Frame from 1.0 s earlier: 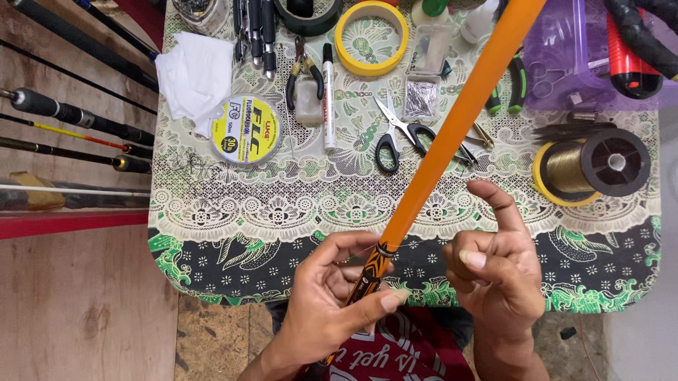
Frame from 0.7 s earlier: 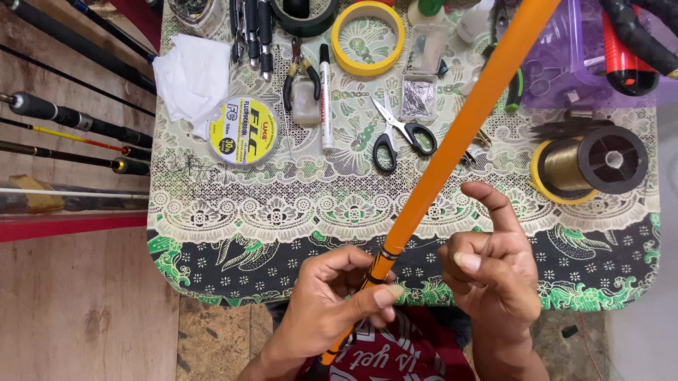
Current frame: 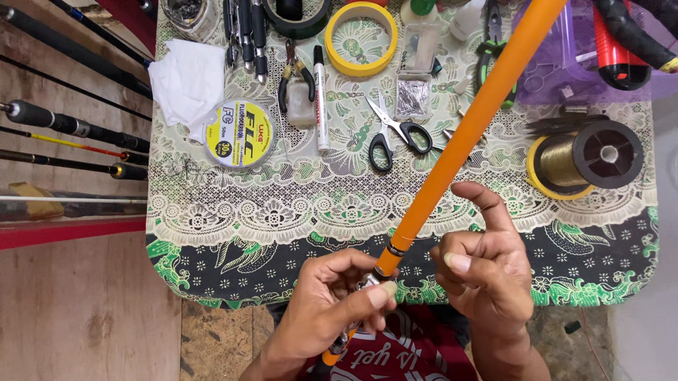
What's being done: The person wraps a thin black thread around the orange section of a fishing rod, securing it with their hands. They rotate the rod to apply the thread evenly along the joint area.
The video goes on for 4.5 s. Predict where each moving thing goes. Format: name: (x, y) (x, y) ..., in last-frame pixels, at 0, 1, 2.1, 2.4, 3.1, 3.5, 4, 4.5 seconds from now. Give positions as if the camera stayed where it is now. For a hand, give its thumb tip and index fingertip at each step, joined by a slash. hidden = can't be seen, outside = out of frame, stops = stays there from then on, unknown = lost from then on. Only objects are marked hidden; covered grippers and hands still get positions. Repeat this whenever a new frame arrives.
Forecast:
left hand: (389, 291)/(388, 279) (395, 302)/(384, 275) (401, 304)/(385, 266) (392, 296)/(395, 286) (382, 283)/(395, 273) (393, 294)/(394, 270) (403, 292)/(399, 268) (415, 261)/(398, 275)
right hand: (457, 258)/(455, 190) (458, 261)/(458, 194) (470, 261)/(472, 194) (469, 260)/(471, 207) (462, 262)/(440, 246) (456, 265)/(439, 254) (450, 262)/(439, 254) (444, 252)/(431, 246)

